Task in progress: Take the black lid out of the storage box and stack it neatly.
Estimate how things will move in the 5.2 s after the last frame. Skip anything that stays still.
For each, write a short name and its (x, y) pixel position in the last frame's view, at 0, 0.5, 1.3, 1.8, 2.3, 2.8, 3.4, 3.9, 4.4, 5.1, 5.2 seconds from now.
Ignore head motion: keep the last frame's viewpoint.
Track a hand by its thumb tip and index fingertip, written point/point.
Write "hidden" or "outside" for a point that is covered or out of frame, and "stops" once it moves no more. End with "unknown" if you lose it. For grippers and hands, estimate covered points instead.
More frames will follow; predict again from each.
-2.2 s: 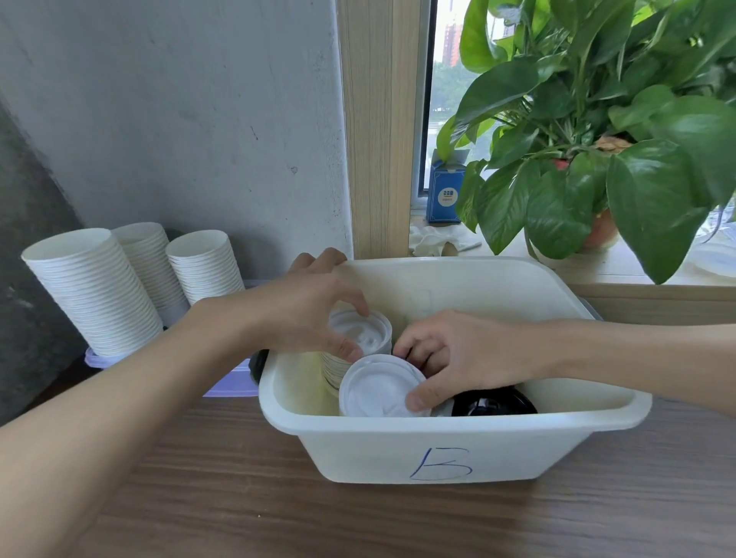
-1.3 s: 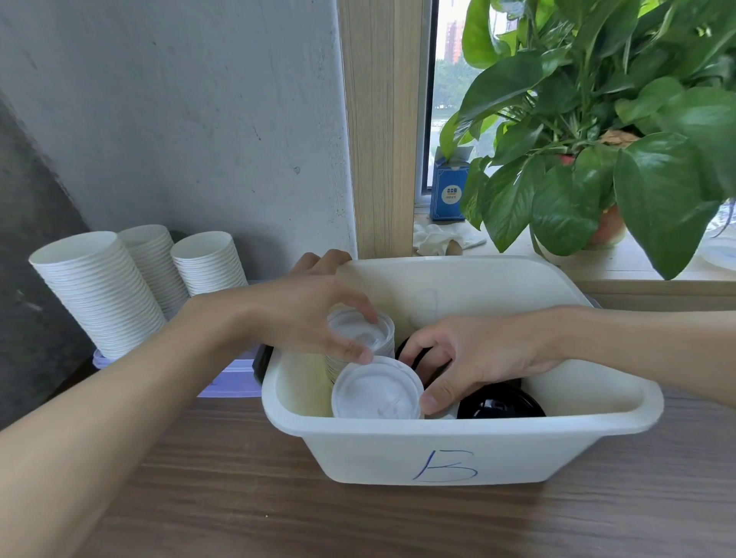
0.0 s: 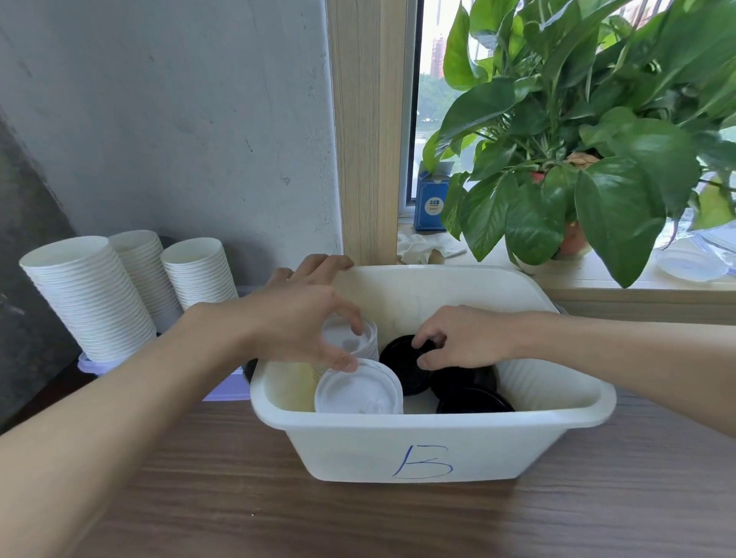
black cup lid: (408, 364) (430, 311) (396, 320) (397, 316) (378, 307) outside outside (516, 557) outside outside outside
black cup lid: (474, 403) (474, 403) (472, 395) (468, 392) (494, 292) (717, 517) outside outside outside outside outside
left hand: (360, 367)/(364, 334) (399, 301)/(388, 275) (384, 300)/(389, 291) (384, 294)/(389, 286) (347, 282)/(361, 281) (533, 386)/(638, 448) (498, 555)/(487, 496) (490, 524)/(484, 492) (473, 525)/(483, 487) (464, 526)/(484, 482) (479, 529)/(476, 475)
right hand: (414, 360)/(409, 344) (440, 296)/(426, 288) (453, 394)/(446, 373) (461, 373)/(447, 369) (515, 250)/(507, 244) (690, 380)/(692, 381) (527, 523)/(513, 523) (524, 475)/(501, 479) (492, 503)/(500, 513) (499, 492)/(494, 494) (506, 486)/(492, 484)

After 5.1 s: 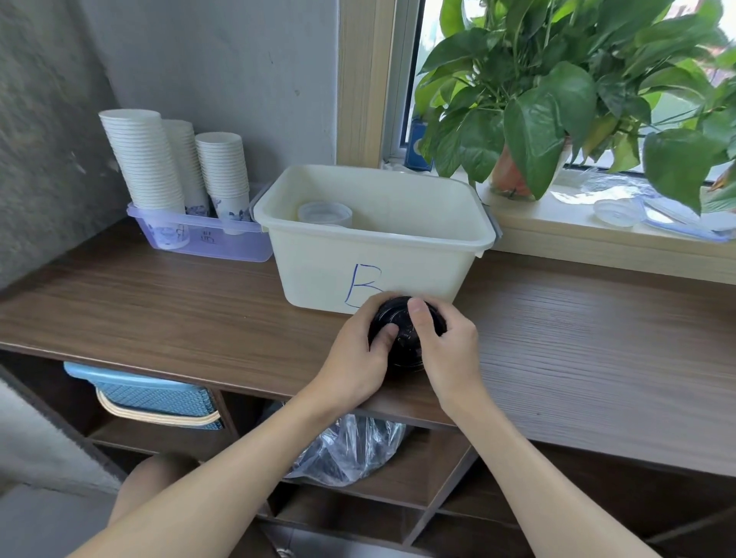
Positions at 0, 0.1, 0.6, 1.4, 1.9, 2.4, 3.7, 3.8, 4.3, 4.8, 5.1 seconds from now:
black cup lid: (406, 334) (408, 334) (411, 332) (403, 333) (402, 322) (400, 332) (342, 157) (345, 161) (344, 165) (347, 138) (362, 126)
black cup lid: (407, 330) (409, 331) (412, 328) (405, 330) (402, 319) (401, 329) (343, 157) (346, 161) (345, 165) (348, 138) (363, 126)
small stack of black lids: (399, 236) (399, 236) (399, 236) (399, 236) (399, 236) (399, 236) (399, 236) (399, 236) (387, 233) (385, 135) (406, 96)
left hand: (387, 327)/(403, 296) (396, 328)/(400, 298) (405, 326)/(404, 306) (393, 331)/(398, 292) (391, 321)/(390, 288) (389, 330)/(398, 295) (340, 151)/(346, 128) (343, 157)/(349, 133) (342, 161)/(347, 138) (341, 132)/(343, 126) (355, 103)/(375, 132)
right hand: (410, 300)/(407, 300) (417, 299)/(410, 303) (433, 294)/(422, 311) (412, 304)/(406, 297) (412, 303)/(424, 298) (407, 303)/(403, 298) (376, 234)/(379, 231) (382, 248)/(381, 238) (384, 272)/(377, 247) (385, 180)/(390, 137) (400, 173)/(430, 96)

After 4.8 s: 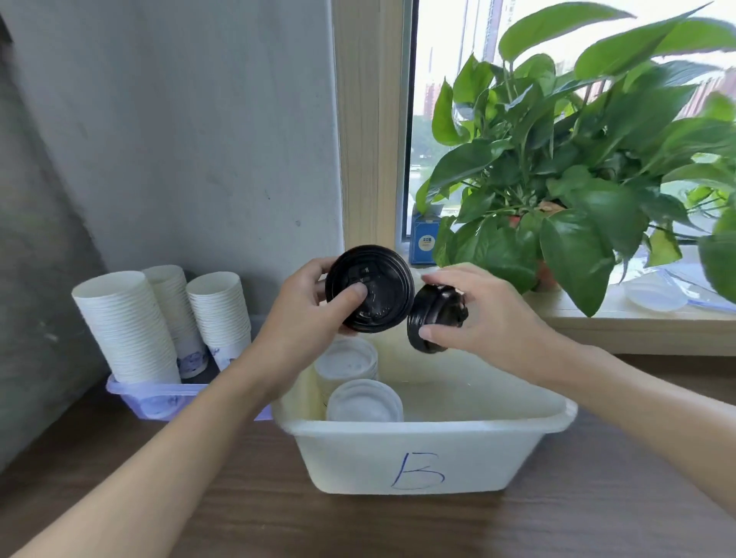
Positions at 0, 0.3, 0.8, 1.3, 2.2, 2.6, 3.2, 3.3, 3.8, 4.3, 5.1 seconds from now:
black cup lid: (369, 289) (397, 295) (532, 416) outside outside outside outside outside outside outside outside
black cup lid: (370, 289) (398, 295) (532, 416) outside outside outside outside outside outside outside outside
small stack of black lids: (436, 318) (481, 327) (573, 440) outside outside outside outside outside outside outside outside
left hand: (363, 286)/(362, 274) (389, 277)/(410, 294) (518, 371)/(536, 355) (482, 518)/(498, 491) outside/(483, 527) outside/(497, 553) outside/(478, 518) outside/(478, 523) (473, 551)/(458, 504) outside/(459, 505) (454, 555)/(452, 513)
right hand: (420, 331)/(417, 278) (458, 357)/(482, 263) (545, 479)/(610, 361) outside/(557, 508) outside/(482, 529) outside/(492, 549) (472, 533)/(469, 521) (470, 532)/(471, 535) (493, 509)/(485, 512) (490, 536)/(474, 528) (509, 511)/(460, 511)

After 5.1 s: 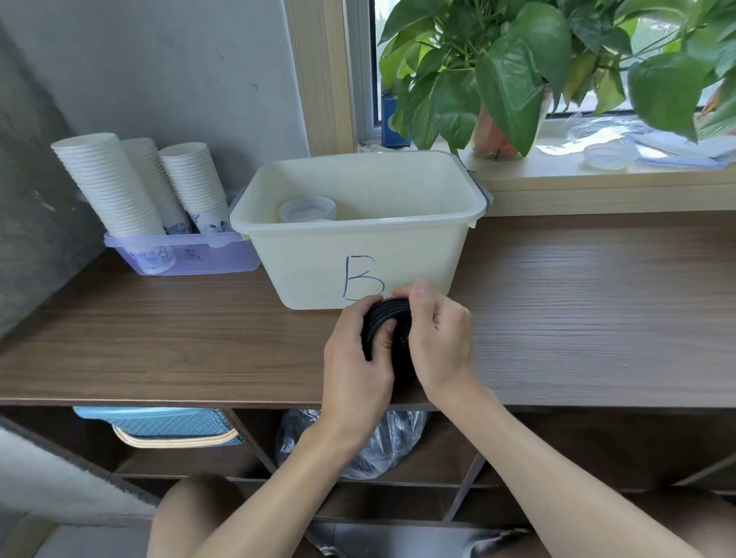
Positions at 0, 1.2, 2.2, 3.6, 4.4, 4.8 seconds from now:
black cup lid: (391, 336) (396, 323) (397, 320) (374, 223) (374, 166) (363, 210)
black cup lid: (393, 336) (397, 324) (399, 322) (374, 223) (374, 165) (363, 210)
small stack of black lids: (388, 327) (393, 318) (393, 314) (374, 223) (371, 172) (361, 215)
left hand: (382, 321)/(384, 298) (397, 320)/(385, 295) (411, 340)/(384, 301) (372, 234)/(363, 196) (321, 153)/(320, 151) (314, 189)/(322, 178)
right hand: (421, 283)/(390, 298) (411, 281)/(392, 288) (424, 280)/(402, 285) (390, 236)/(377, 161) (360, 200)/(367, 148) (357, 243)/(367, 203)

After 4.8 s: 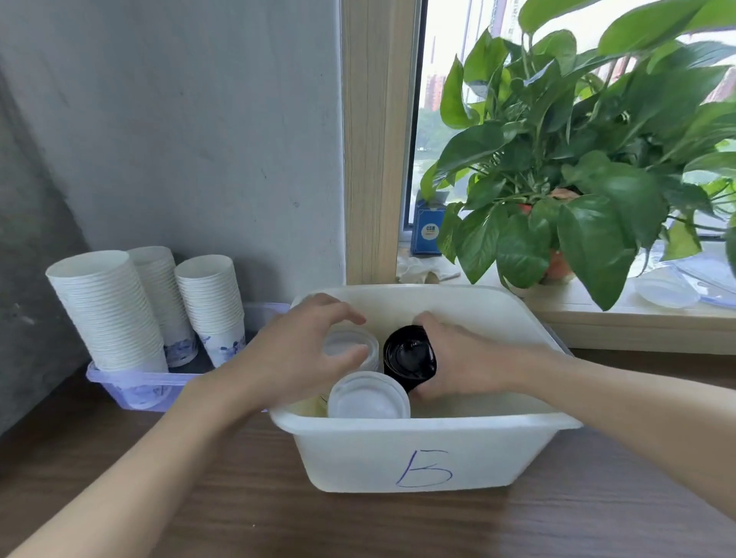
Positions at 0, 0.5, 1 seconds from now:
black cup lid: (411, 354) (409, 372) (396, 358)
black cup lid: (411, 353) (409, 371) (396, 358)
small stack of black lids: (408, 360) (408, 376) (396, 364)
left hand: (367, 349)/(370, 322) (367, 338)/(371, 317) (345, 351)/(365, 335)
right hand: (406, 401)/(414, 342) (415, 404)/(408, 339) (396, 431)/(382, 390)

